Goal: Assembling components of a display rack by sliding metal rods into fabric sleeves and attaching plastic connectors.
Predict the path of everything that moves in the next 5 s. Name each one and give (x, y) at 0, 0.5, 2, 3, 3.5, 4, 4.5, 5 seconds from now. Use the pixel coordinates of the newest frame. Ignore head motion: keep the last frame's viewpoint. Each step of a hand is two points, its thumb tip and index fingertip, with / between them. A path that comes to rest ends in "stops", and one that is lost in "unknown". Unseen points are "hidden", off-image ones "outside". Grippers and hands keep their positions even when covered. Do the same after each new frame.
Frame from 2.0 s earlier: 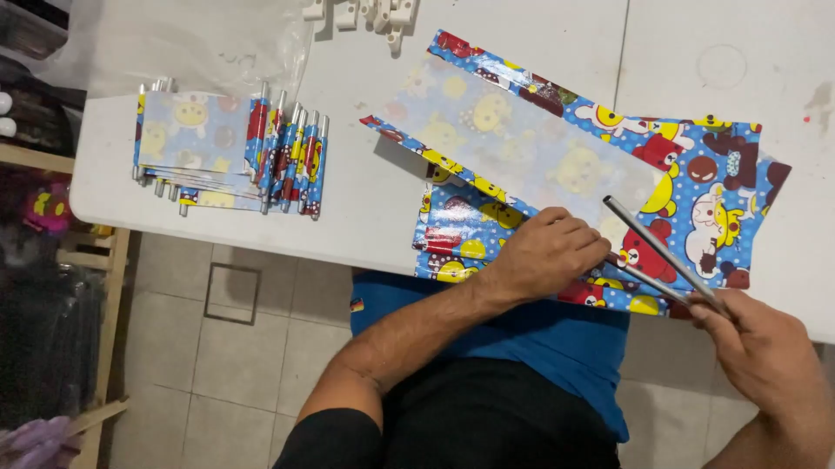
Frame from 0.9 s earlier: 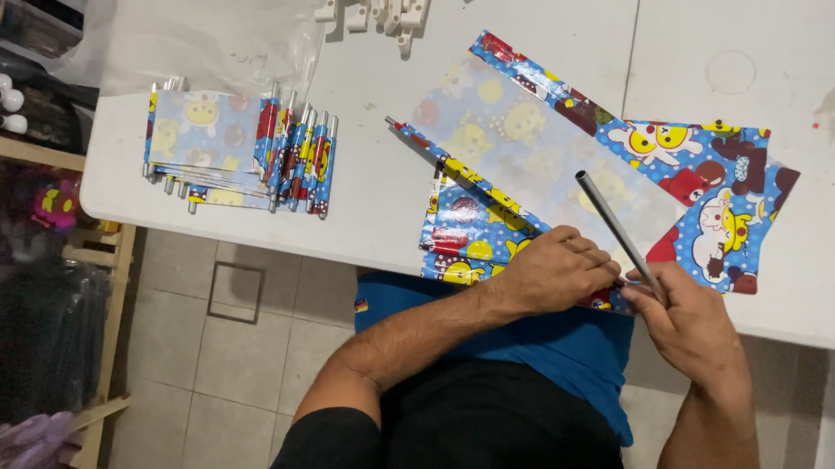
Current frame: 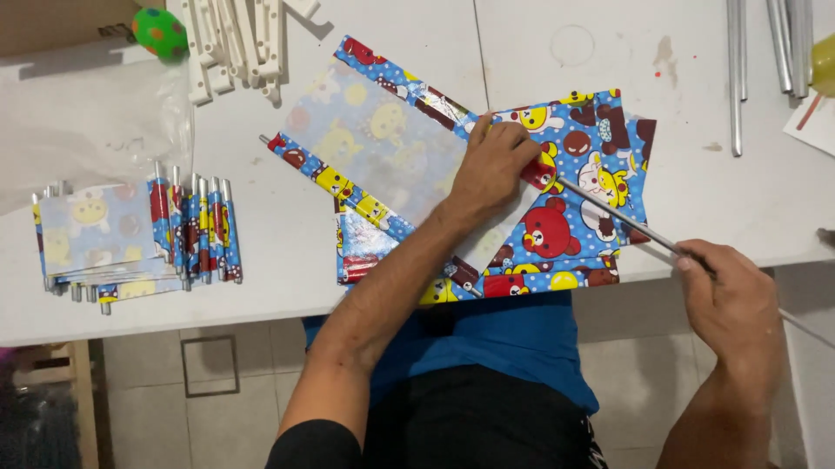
blue cartoon-print fabric panel: (411, 163) (408, 164) (433, 166) (470, 187) (453, 179) (378, 138) (156, 120) (86, 116)
silver metal rod: (365, 211) (365, 211) (398, 225) (412, 240) (412, 243) (324, 209) (133, 186) (70, 151)
silver metal rod: (678, 250) (680, 220) (666, 223) (492, 136) (470, 135) (381, 63) (67, 85) (12, 92)
left hand: (542, 172)/(541, 155) (517, 151)/(525, 157) (583, 174)/(590, 179) (476, 224)/(464, 223) (413, 253)/(411, 243) (327, 235)/(316, 209) (111, 199)/(119, 195) (60, 165)/(30, 173)
right hand: (688, 262)/(680, 248) (698, 233)/(691, 217) (757, 243)/(771, 240) (577, 209)/(592, 183) (572, 209)/(575, 183) (536, 170)/(544, 173) (214, 82)/(184, 61) (138, 56)/(63, 19)

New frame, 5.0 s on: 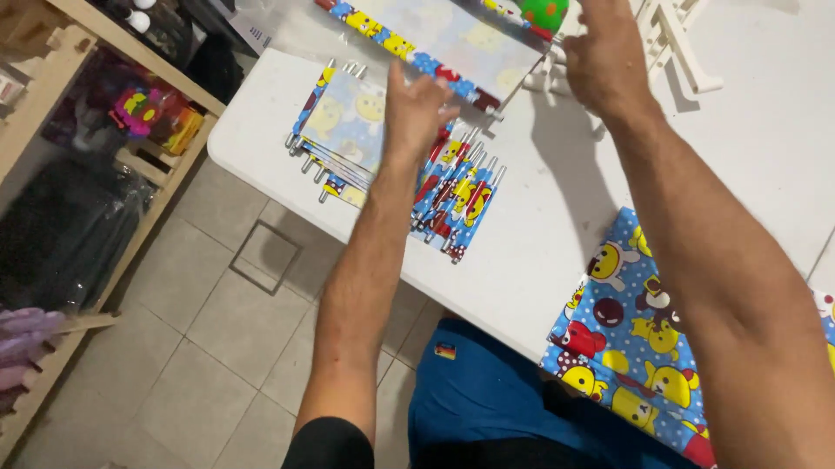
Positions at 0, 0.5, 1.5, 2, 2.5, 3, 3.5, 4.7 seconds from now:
blue cartoon-print fabric panel: (437, 33) (457, 44) stops
blue cartoon-print fabric panel: (639, 332) (639, 332) outside (759, 372) (656, 323) (730, 339) (733, 352) (788, 384)
silver metal rod: (509, 13) (552, 41) (552, 41) hidden hidden hidden hidden hidden
left hand: (445, 80)/(392, 59) (582, 302)/(583, 280) (593, 351)/(623, 348) (643, 263)/(650, 244) (607, 210)/(614, 181) (771, 337)/(800, 323) (798, 383)/(802, 361) (824, 369)/(815, 376)
right hand: (578, 37)/outside outside outside outside outside outside outside outside

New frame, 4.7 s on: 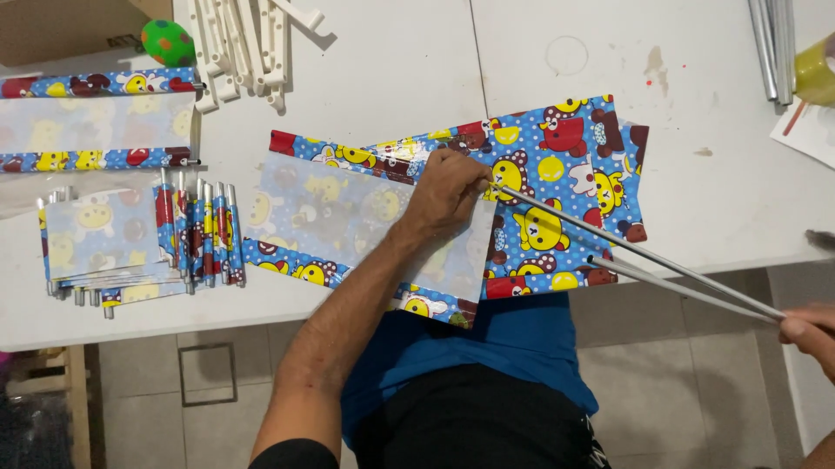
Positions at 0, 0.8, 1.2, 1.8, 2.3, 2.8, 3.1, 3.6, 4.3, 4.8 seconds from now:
blue cartoon-print fabric panel: (365, 228) (364, 226) (391, 231) (397, 231) (358, 196) (364, 200) (364, 198) (368, 201) (391, 217) (403, 213)
silver metal rod: (639, 251) (626, 242) (573, 222) (413, 175) (390, 140) (390, 143) (390, 143) (390, 143) (417, 154) (435, 140)
silver metal rod: (691, 292) (639, 260) (511, 195) (433, 161) (590, 234) (578, 315) (565, 313) (528, 309) (393, 266) (400, 265)
left hand: (483, 177)/(486, 185) (501, 209)/(504, 199) (545, 205)/(548, 197) (549, 193)/(541, 195) (468, 201)/(472, 193) (454, 297)/(456, 274) (452, 298)/(456, 275) (469, 297)/(466, 280) (505, 295)/(509, 284) (429, 306)/(421, 266)
right hand: (776, 323)/(780, 338) (745, 276)/(743, 273) (615, 203)/(606, 199) (556, 160)/(559, 150) (671, 293)/(669, 279) (657, 344)/(653, 336) (644, 345)/(642, 333) (530, 322)/(527, 305) (529, 286)/(509, 264) (531, 179)/(540, 150)

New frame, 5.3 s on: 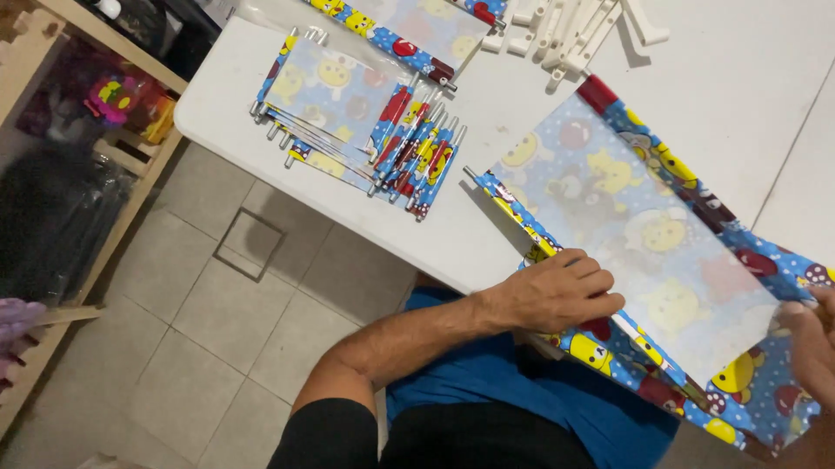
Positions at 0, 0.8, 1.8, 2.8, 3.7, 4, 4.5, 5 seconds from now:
blue cartoon-print fabric panel: (639, 234) (402, 12) outside stops
blue cartoon-print fabric panel: (744, 365) (744, 365) (708, 285) (622, 254) (608, 229) (819, 405) (558, 209) (584, 246)
blue cartoon-print fabric panel: hidden hidden hidden (499, 257) (509, 253) (659, 196) stops
silver metal rod: (698, 195) outside hidden hidden hidden hidden hidden hidden
silver metal rod: (587, 284) (356, 45) hidden hidden hidden hidden hidden hidden
silver metal rod: hidden hidden hidden outside outside outside outside (799, 368)
left hand: (607, 310)/(610, 303) (364, 48)/(376, 57) (637, 350)/(672, 326) (561, 329)/(609, 319) (605, 351)/(644, 323) (711, 299)/(735, 286) (692, 239)/(673, 234) (743, 274)/(692, 254)
right hand: (792, 298)/(796, 294) (524, 18)/(521, 23) outside outside outside outside outside outside

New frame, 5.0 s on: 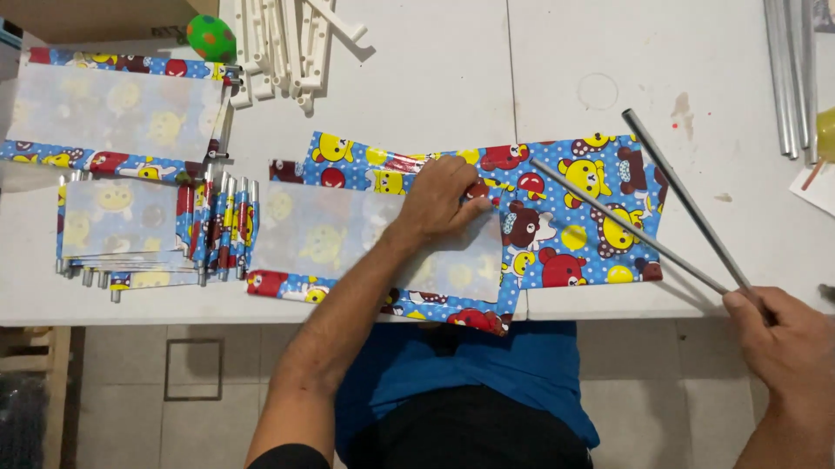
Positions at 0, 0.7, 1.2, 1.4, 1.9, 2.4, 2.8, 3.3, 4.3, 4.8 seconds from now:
blue cartoon-print fabric panel: (372, 241) (361, 236) (364, 238) (368, 237) (381, 232) (389, 238) (398, 234) (365, 217) (374, 219) (373, 220)
silver metal rod: (630, 228) (601, 256) (603, 255) (612, 262) (585, 234) (581, 231) (424, 174) (379, 153) (387, 159) (387, 159)
silver metal rod: (691, 206) (654, 235) (636, 240) (632, 227) (551, 185) (561, 161) (488, 139) (568, 246) (593, 329) (580, 328)
left hand: (486, 199)/(468, 196) (473, 217)/(468, 206) (489, 213)/(482, 211) (503, 223)/(493, 215) (516, 215)/(520, 207) (530, 217)/(524, 211) (538, 223)/(540, 216) (484, 240)/(486, 235) (461, 309)/(458, 295) (465, 314)/(465, 293)
right hand: (735, 295)/(738, 297) (710, 301)/(713, 297) (716, 301)/(734, 324) (710, 303)/(736, 332) (651, 256)/(649, 244) (629, 254)/(636, 252) (555, 232)/(561, 244) (646, 311)/(647, 294) (693, 365)/(693, 355) (666, 361)/(661, 346)

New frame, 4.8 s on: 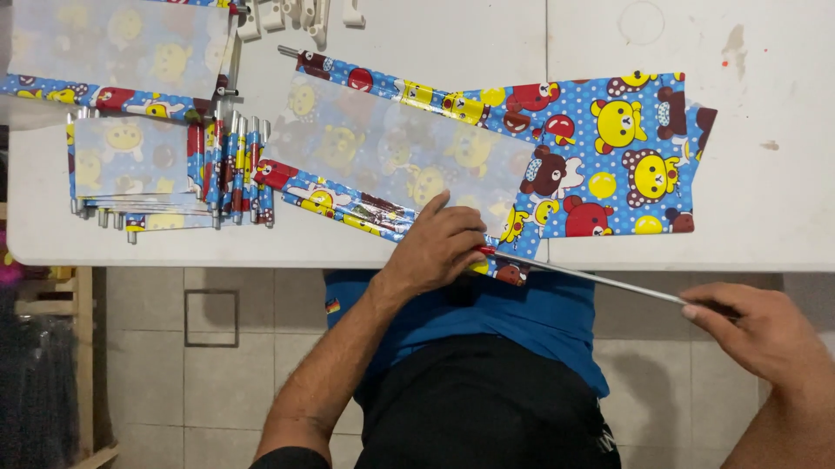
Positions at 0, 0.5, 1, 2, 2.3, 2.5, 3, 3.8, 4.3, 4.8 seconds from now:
blue cartoon-print fabric panel: (395, 152) (437, 174) (431, 172) (412, 168) (333, 138) (181, 73) (102, 49) (182, 32) stops
blue cartoon-print fabric panel: (511, 241) (395, 232) (391, 229) (370, 206) (378, 222) (408, 199) (399, 175) (425, 174) (430, 168) (424, 167)
silver metal rod: (407, 91) (441, 115) (444, 106) (465, 92) (408, 34) outside hidden hidden hidden hidden
silver metal rod: (600, 280) (563, 263) (572, 254) (412, 217) (330, 198) (209, 151) (98, 93) hidden hidden hidden
left hand: (485, 260)/(486, 239) (551, 265)/(548, 257) (526, 250)/(526, 238) (452, 233)/(452, 226) (374, 224)/(376, 211) (282, 173)/(280, 167) (157, 110)/(157, 86) (489, 278)/(503, 234) (487, 263)/(501, 231) (483, 261)/(498, 231)
right hand: (689, 313)/(685, 299) (560, 274)/(559, 254) (622, 243)/(612, 233) (572, 124)/(574, 128) (531, 97)/(537, 86) (406, 44)/(411, 36) outside (789, 92)/(797, 81) outside outside

